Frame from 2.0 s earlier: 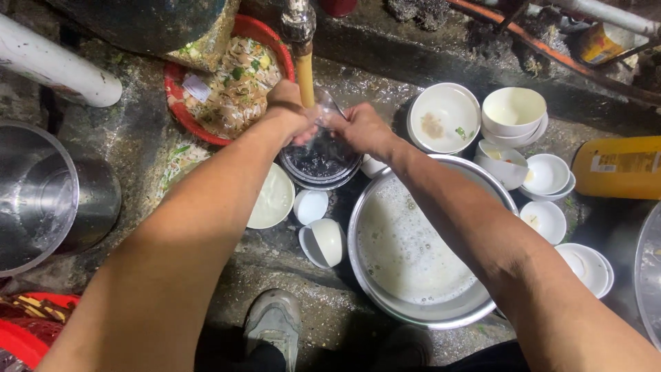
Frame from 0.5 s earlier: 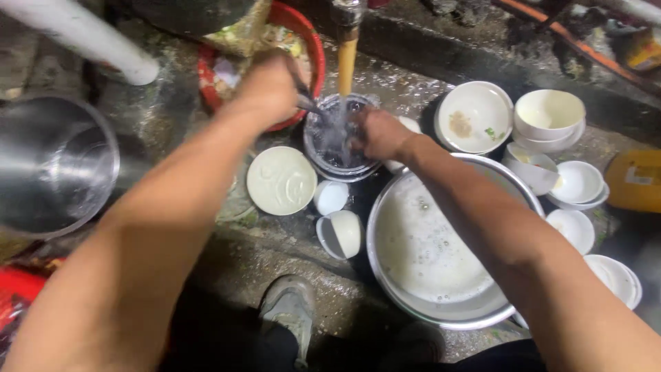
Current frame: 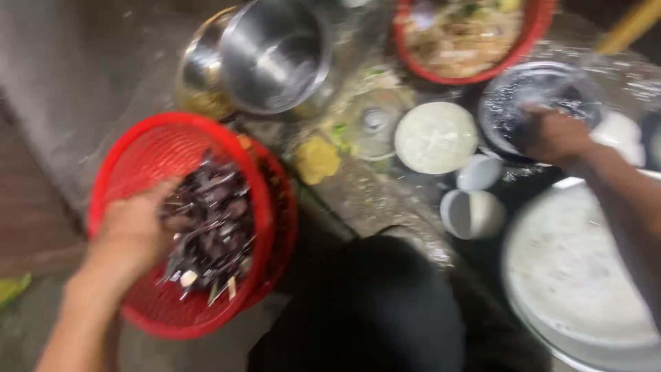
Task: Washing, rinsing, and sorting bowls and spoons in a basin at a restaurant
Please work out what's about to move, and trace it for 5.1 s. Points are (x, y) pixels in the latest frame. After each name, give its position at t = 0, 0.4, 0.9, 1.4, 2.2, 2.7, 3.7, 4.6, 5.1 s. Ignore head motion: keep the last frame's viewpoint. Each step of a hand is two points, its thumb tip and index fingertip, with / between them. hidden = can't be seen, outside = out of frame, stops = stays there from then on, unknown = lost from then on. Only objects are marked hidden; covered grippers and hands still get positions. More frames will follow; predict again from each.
bunch of metal spoons: hidden hidden (550, 103) (516, 115) (557, 77) (603, 47) hidden hidden hidden
bunch of metal spoons: hidden hidden hidden hidden hidden hidden (557, 98) (532, 67) (612, 71)
left hand: (179, 213)/(186, 179) (289, 138)/(297, 130) (555, 73)/(546, 65) (578, 58)/(587, 57) (579, 49)/(571, 55) (635, 4)/(632, 16) (270, 180)/(267, 154) (505, 61)/(501, 66) unknown
right hand: (519, 145)/(530, 126) (523, 145)/(541, 128) (538, 115)/(535, 125) (520, 125)/(530, 122) (576, 71)/(594, 67) (575, 97)/(566, 110) (544, 119)/(548, 127) (575, 72)/(566, 80) (628, 68)/(605, 85)

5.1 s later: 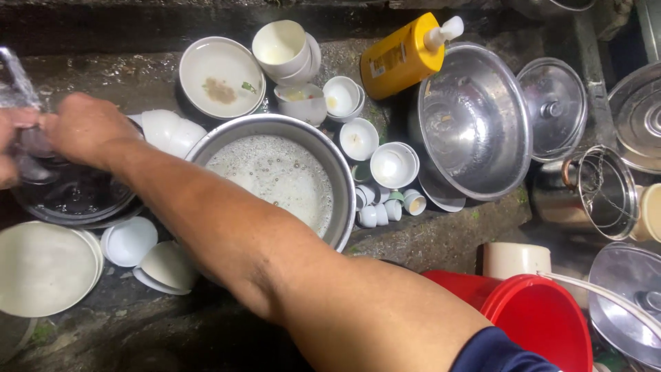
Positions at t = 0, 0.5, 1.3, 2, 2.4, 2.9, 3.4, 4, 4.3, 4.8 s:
bunch of metal spoons: (31, 134) (39, 144) outside (22, 97) (5, 136) (33, 141) outside (8, 131) (16, 131) outside
right hand: (27, 130)/(59, 140) (50, 132)/(44, 134) outside (48, 118)/(36, 85) (12, 123)/outside (31, 138)/(34, 151) (25, 127)/(42, 151) (25, 149)/(51, 174) (23, 141)/(32, 152) outside/(11, 93)

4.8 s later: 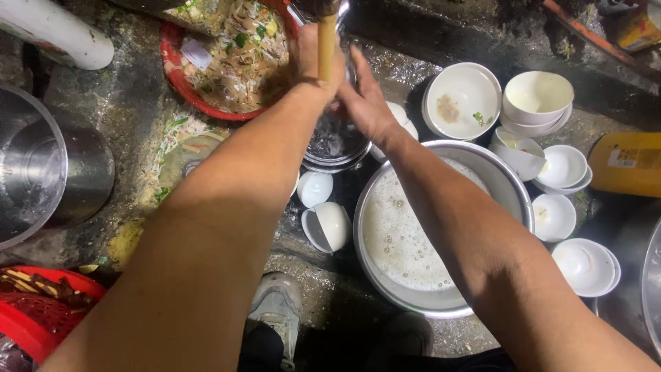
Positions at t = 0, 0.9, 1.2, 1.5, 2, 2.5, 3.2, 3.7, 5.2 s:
bunch of metal spoons: hidden hidden hidden (320, 100) (326, 112) (332, 119) (331, 105) (345, 105) (344, 101)
left hand: (325, 47)/(336, 47) outside outside outside (276, 125)/(275, 119) (348, 86)/(332, 82) (355, 110)/(335, 99) (341, 108)/(332, 97) (363, 67)/(339, 80)
right hand: (332, 77)/(347, 51) (319, 141)/(342, 121) (309, 133)/(328, 129) (297, 121)/(325, 121) (328, 120)/(327, 122) (334, 115)/(331, 118) (342, 117)/(336, 126) (346, 119)/(337, 129) (335, 105)/(346, 123)

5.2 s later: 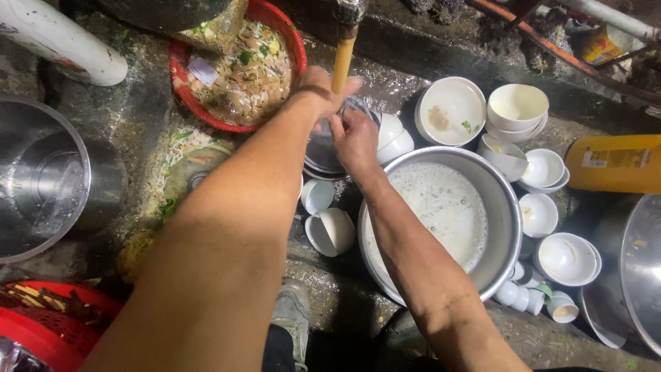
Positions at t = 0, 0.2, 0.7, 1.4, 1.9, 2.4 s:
bunch of metal spoons: (341, 112) (341, 105) (342, 89) (309, 55) (323, 78) (328, 97)
left hand: (359, 81)/(336, 93) (344, 89)/(336, 82) (340, 80)/(339, 79) (290, 49)/(306, 63) (333, 89)/(327, 80) (342, 97)/(317, 91)
right hand: (332, 116)/(343, 132) (334, 114)/(330, 124) (341, 105)/(344, 121) (318, 148)/(321, 146) (369, 144)/(365, 137) (501, 201)/(497, 192)

